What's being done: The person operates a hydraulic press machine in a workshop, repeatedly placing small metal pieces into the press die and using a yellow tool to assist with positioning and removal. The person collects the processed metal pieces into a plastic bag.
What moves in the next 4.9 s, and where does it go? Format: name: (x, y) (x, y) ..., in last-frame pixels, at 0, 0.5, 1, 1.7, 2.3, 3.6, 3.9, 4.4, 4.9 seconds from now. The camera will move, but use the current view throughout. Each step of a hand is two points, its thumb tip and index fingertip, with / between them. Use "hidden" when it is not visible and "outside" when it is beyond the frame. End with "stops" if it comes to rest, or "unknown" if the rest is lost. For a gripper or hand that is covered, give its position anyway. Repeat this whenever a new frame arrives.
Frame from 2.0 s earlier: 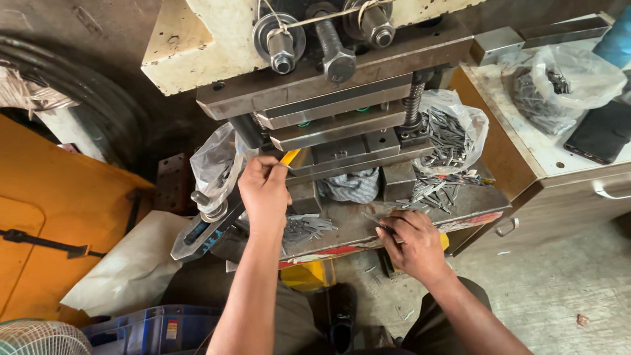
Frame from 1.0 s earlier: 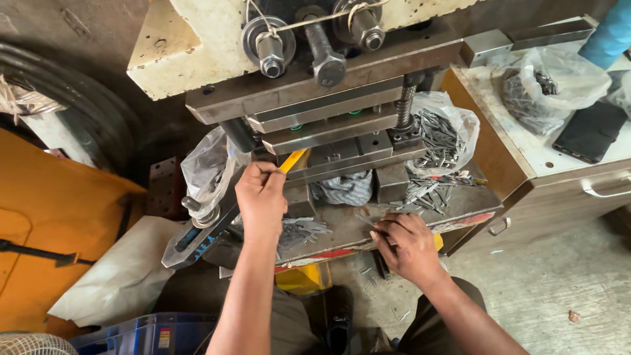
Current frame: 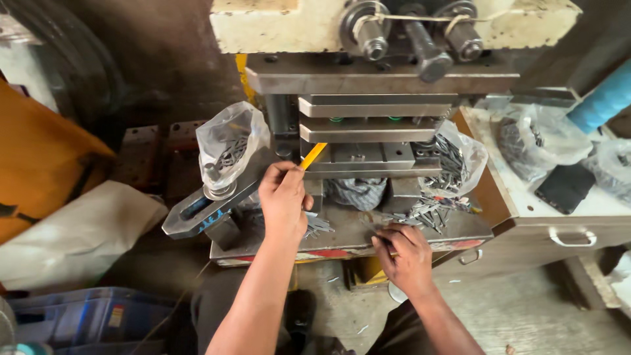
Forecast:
yellow flat blade tool: (312, 157) (336, 296) (339, 291) (339, 290) (334, 289) (338, 291) stops
left hand: (299, 170)/(296, 170) (318, 298)/(312, 299) (331, 293)/(324, 292) (330, 294)/(321, 293) (326, 293)/(318, 294) (329, 298)/(322, 299) (328, 300)/(322, 302) (327, 302)/(321, 303) (324, 305)/(318, 304)
right hand: (376, 238)/(381, 232) (347, 204)/(356, 174) (316, 169)/(316, 159) (316, 199)/(315, 190) (318, 174)/(329, 138) (336, 167)/(349, 119) (338, 171)/(357, 124) (335, 177)/(348, 123) (336, 176)/(345, 141)

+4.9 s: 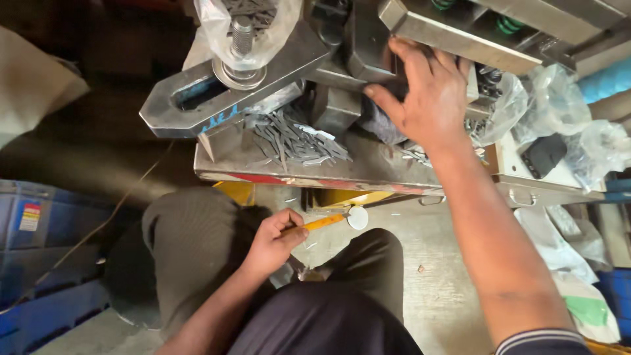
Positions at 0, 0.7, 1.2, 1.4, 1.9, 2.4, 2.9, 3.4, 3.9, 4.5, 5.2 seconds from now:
yellow flat blade tool: (321, 223) (321, 224) (321, 224) (324, 225) (323, 225) (327, 225) (326, 225) (330, 226) (333, 225) (333, 229) (327, 230)
small thin metal strip: hidden (346, 149) (350, 151) (347, 149) (340, 146) (411, 82) hidden hidden hidden hidden hidden
left hand: (308, 231)/(302, 230) (309, 233)/(303, 231) (309, 233)/(304, 232) (311, 234)/(306, 232) (311, 233)/(306, 232) (316, 231)/(307, 230) (317, 233)/(310, 232) (320, 236)/(312, 234) (320, 236)/(314, 234) (320, 239)/(313, 239) (314, 242)/(306, 240)
right hand: (370, 93)/(399, 48) (354, 158)/(360, 151) (361, 157)/(367, 152) (359, 158)/(363, 152) (350, 154)/(355, 151) (409, 113)/(412, 97) (385, 73)/(411, 31) (383, 80)/(414, 33) (396, 80)/(430, 27) (389, 92)/(424, 38) (394, 91)/(429, 38)

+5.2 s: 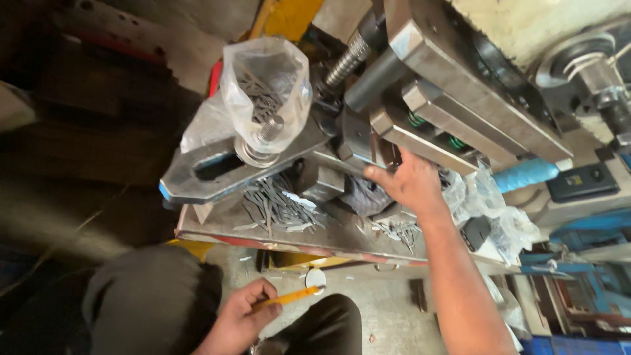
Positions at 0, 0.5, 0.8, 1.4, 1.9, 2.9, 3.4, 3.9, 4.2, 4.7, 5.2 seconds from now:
yellow flat blade tool: (294, 296) (294, 293) (293, 293) (275, 287) (341, 173) (339, 160) (297, 210) (292, 215) (280, 217) (309, 185) (344, 140)
small thin metal strip: hidden hidden hidden hidden hidden hidden hidden (417, 205) (467, 248) hidden hidden
left hand: (279, 310)/(271, 307) (280, 307)/(272, 306) (282, 301)/(273, 300) (258, 299)/(255, 296) (318, 194)/(312, 191) (320, 182)/(315, 177) (278, 231)/(274, 227) (268, 236)/(266, 233) (257, 236)/(254, 235) (287, 205)/(283, 203) (341, 143)/(339, 140)
right hand: (366, 170)/(394, 132) (355, 173)/(389, 135) (351, 168)/(385, 126) (368, 239)/(372, 233) (360, 237)/(369, 242) (399, 223)/(421, 204) (395, 188)/(409, 169) (424, 220)/(434, 206) (466, 250)/(481, 244) (405, 236)/(413, 228) (384, 238)/(391, 227)

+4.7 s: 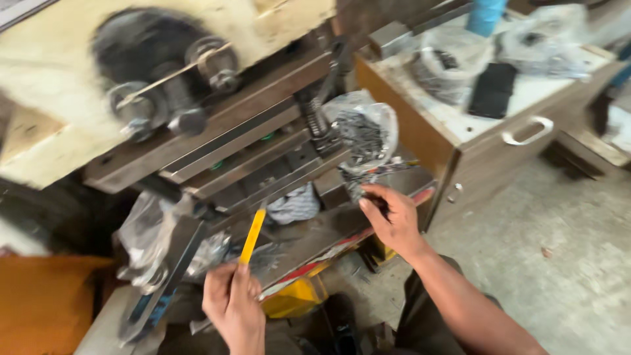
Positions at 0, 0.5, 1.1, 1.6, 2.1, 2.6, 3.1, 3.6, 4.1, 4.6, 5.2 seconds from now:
yellow flat blade tool: (251, 238) (245, 187) (255, 179) (340, 293) (342, 295) (349, 290) (354, 290) (353, 288) stops
left hand: (244, 266)/(240, 267) (244, 192)/(242, 191) (251, 184)/(250, 184) (323, 301)/(321, 299) (341, 296)/(337, 294) (347, 296)/(343, 296) (353, 296)/(348, 294) (351, 297)/(349, 297) (347, 299)/(345, 298) stops
right hand: (366, 196)/(370, 182) (352, 213)/(354, 198) (351, 216)/(354, 202) (330, 213)/(328, 192) (294, 186)/(288, 155) (314, 159)/(309, 153) (306, 177)/(301, 137) (297, 163)/(300, 128) (295, 157)/(300, 123) (301, 159)/(308, 125) (316, 200)/(310, 178)

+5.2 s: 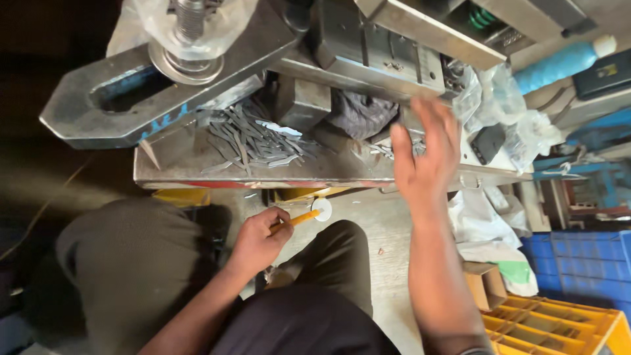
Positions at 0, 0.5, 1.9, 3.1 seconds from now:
right hand: (395, 128)/(415, 103) (364, 166)/(369, 162) (386, 68)/(413, 27) (373, 85)/(412, 32)

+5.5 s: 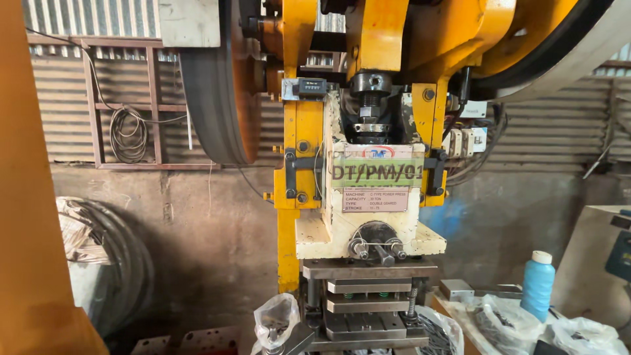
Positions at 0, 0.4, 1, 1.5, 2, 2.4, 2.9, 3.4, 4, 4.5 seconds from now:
yellow flat blade tool: hidden hidden hidden outside (353, 328) outside outside outside outside (337, 328)
left hand: (311, 306)/(318, 294) (295, 289)/(314, 274) (320, 271)/(304, 250) outside (347, 336)/(345, 334) outside outside outside outside (331, 330)/(330, 331)

